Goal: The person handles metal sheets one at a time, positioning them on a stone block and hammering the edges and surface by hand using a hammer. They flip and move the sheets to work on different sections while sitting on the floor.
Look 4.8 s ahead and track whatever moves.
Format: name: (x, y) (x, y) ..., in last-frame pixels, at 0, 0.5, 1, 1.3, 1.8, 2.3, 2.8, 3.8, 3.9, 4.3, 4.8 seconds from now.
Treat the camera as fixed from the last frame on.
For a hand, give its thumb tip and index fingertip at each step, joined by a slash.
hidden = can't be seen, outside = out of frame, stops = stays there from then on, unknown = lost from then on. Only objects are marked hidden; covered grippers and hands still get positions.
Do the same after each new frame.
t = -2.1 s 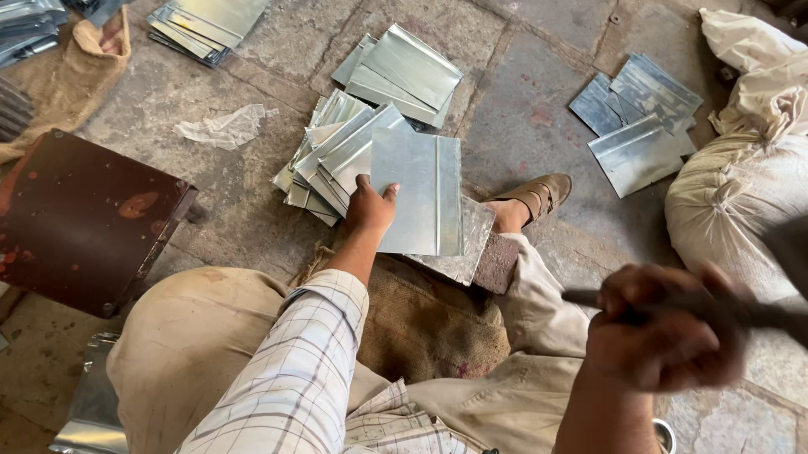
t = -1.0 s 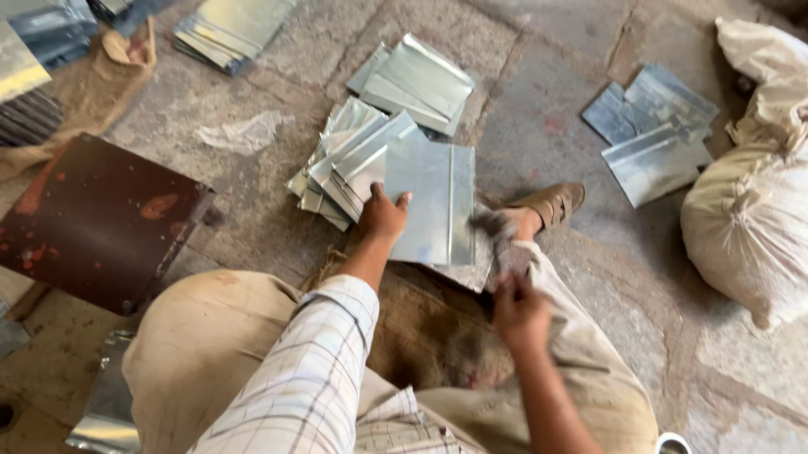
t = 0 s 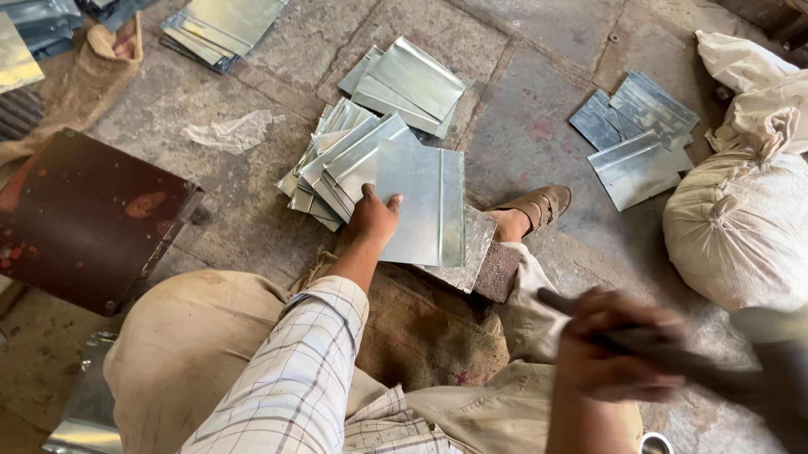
silver metal sheet: (422, 204) (426, 206) (424, 207) (424, 210) (423, 208) (420, 216) (425, 220) (422, 223) (423, 227) stops
ball-peen hammer: (701, 368) (657, 260) (489, 256) (730, 365) (569, 230) (475, 255) (502, 272) (595, 230) (722, 281) (484, 254) (561, 290)
left hand: (400, 196)/(370, 190) (404, 198)/(374, 190) (402, 198)/(372, 188) (403, 198)/(375, 190) (401, 201)/(372, 192) (399, 200)/(369, 189) (403, 205)/(375, 193) (402, 211)/(375, 199) stops
right hand: (592, 321)/(581, 293) (626, 298)/(619, 284) (494, 277)/(490, 278) (600, 313)/(586, 299) (564, 265)/(561, 254) (480, 274)/(481, 268) (507, 290)/(495, 285) (580, 263)/(579, 250) (658, 299)/(653, 275) (483, 277)/(487, 274) (543, 294)/(538, 275)

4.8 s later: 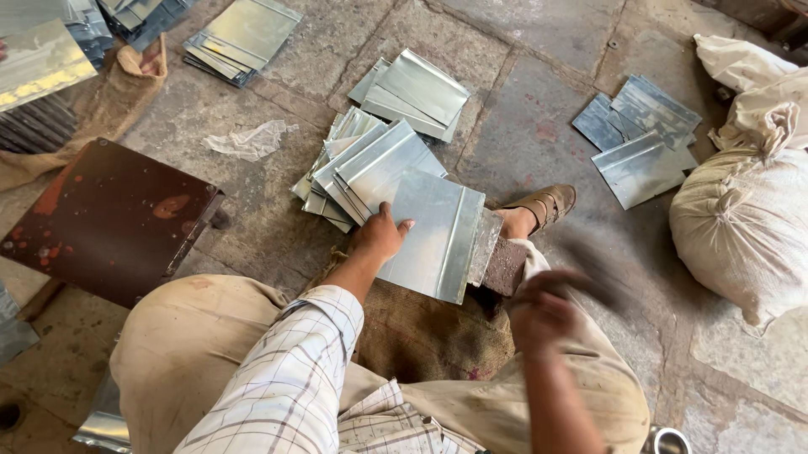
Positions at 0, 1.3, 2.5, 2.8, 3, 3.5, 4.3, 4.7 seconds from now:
silver metal sheet: (431, 236) (431, 243) (431, 249) (427, 248) (429, 251) (428, 253) (423, 258) (422, 258)
ball-peen hammer: (568, 284) (733, 340) (697, 235) (502, 255) (520, 232) (496, 259) (488, 255) (660, 291)
left hand: (411, 222)/(383, 208) (412, 228)/(384, 211) (409, 233)/(384, 213) (408, 234)/(382, 214) (407, 236)/(382, 214) (407, 238)/(383, 214) stops
right hand: (550, 288)/(544, 270) (652, 309)/(656, 285) (656, 273)/(646, 247) (509, 272)/(509, 272) (523, 259)/(534, 246) (507, 268)/(507, 274) (496, 268)/(501, 267) (607, 290)/(592, 266)

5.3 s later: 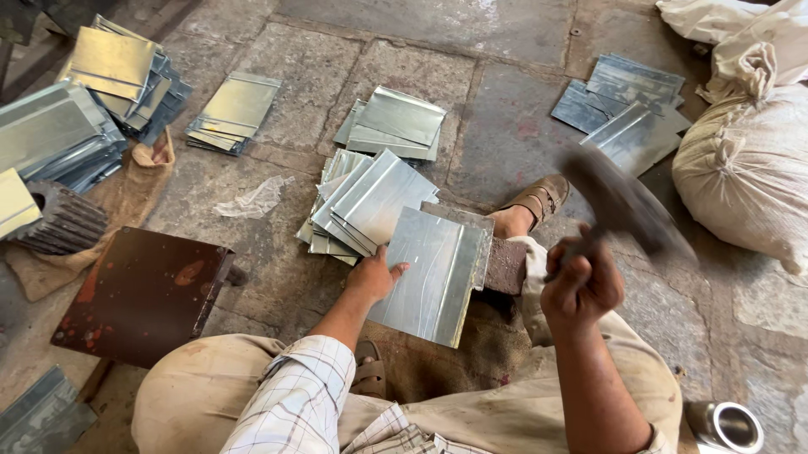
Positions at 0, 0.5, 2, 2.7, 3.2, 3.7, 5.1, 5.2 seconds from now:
silver metal sheet: (428, 276) (421, 279) (411, 274) (449, 208) (406, 245) (412, 235) stops
ball-peen hammer: (596, 236) (516, 225) (483, 236) (555, 231) (539, 259) (573, 275) (602, 229) (704, 267)
left hand: (406, 265)/(379, 245) (402, 265)/(378, 243) (394, 262)/(370, 244) (387, 232)/(386, 227) (363, 235)/(354, 243) (387, 223)/(368, 235) (390, 222)/(374, 237) (391, 222)/(376, 236)
right hand: (568, 266)/(569, 240) (516, 254)/(523, 244) (486, 261)/(490, 257) (536, 244)/(538, 243) (522, 260)/(525, 262) (545, 284)/(548, 279) (580, 268)/(578, 257) (623, 276)/(622, 262)

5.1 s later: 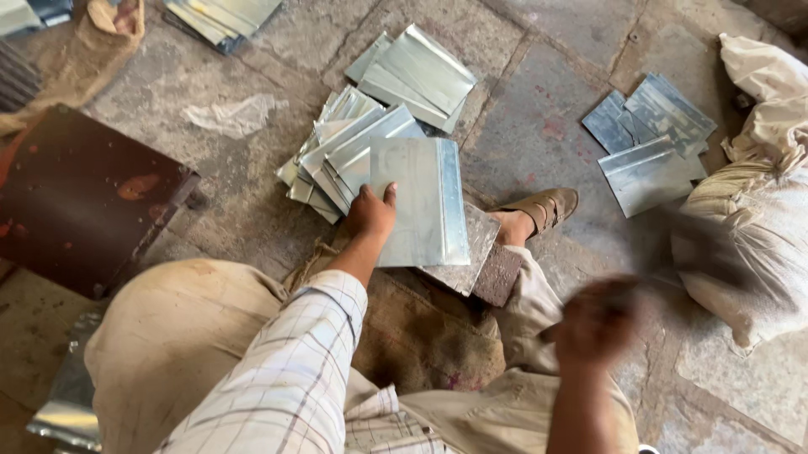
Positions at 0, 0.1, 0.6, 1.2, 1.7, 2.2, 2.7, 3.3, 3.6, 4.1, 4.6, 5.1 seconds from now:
silver metal sheet: (418, 202) (419, 201) (421, 202) (425, 201) (427, 209) (429, 212) (430, 219) (434, 218) (433, 224) (430, 222) (430, 222) (431, 230)
ball-peen hammer: (644, 277) (746, 357) (590, 269) (516, 256) (500, 291) (731, 389) (729, 298) (545, 243) (748, 431) (690, 290) (493, 258) (597, 341)
left hand: (395, 184)/(371, 193) (397, 184)/(373, 193) (398, 183)/(375, 193) (400, 186)/(377, 197) (404, 191)/(380, 199) (407, 195)/(383, 199) (409, 198)/(384, 203) (409, 199)/(387, 206) (417, 202)/(384, 202) (416, 204)/(382, 196) (415, 205)/(383, 198) (419, 213)/(387, 206)
right hand: (606, 309)/(604, 297) (652, 335)/(654, 320) (552, 308)/(556, 303) (507, 302)/(509, 296) (491, 323)/(495, 314) (594, 346)/(601, 339) (637, 324)/(639, 310) (539, 294)/(535, 301) (626, 360)/(617, 342) (633, 325)/(614, 316) (496, 300)/(496, 306) (538, 322)/(529, 313)

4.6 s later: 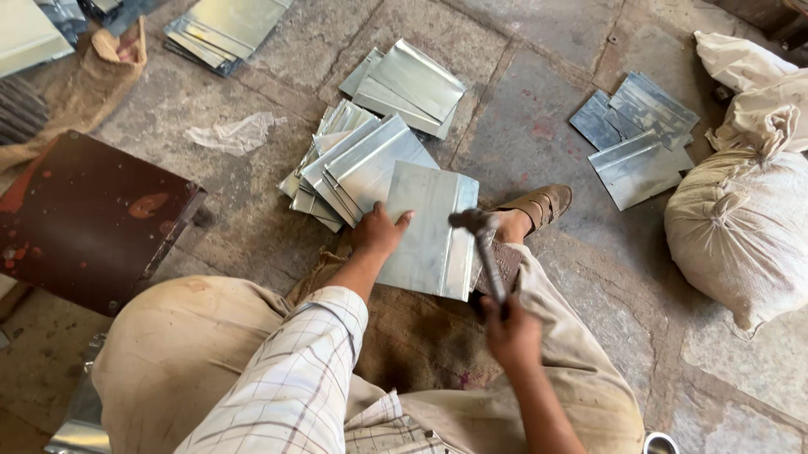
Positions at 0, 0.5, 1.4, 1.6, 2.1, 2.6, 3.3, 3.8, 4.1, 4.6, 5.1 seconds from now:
silver metal sheet: (427, 230) (428, 238) (431, 250) (428, 252) (430, 252) (427, 256) (425, 261) (423, 260) (421, 265) (421, 264) (418, 270)
ball-peen hammer: (489, 262) (592, 337) (480, 274) (617, 252) (485, 276) (704, 409) (690, 426) (746, 349) (524, 314) (762, 373) (621, 265)
left hand: (412, 214)/(379, 208) (415, 221)/(384, 216) (417, 220)/(382, 218) (417, 224)/(380, 216) (417, 225)/(381, 215) (416, 230)/(381, 217) (416, 235)/(381, 219) (412, 236)/(379, 220) stops
right hand: (493, 303)/(494, 309) (535, 321)/(526, 313) (483, 297)/(483, 301) (584, 292)/(582, 281) (498, 297)/(499, 300) (644, 332)/(634, 315) (605, 324)/(602, 313) (674, 335)/(655, 319) (515, 299)/(521, 301) (668, 333)/(671, 323) (586, 309)/(584, 301)

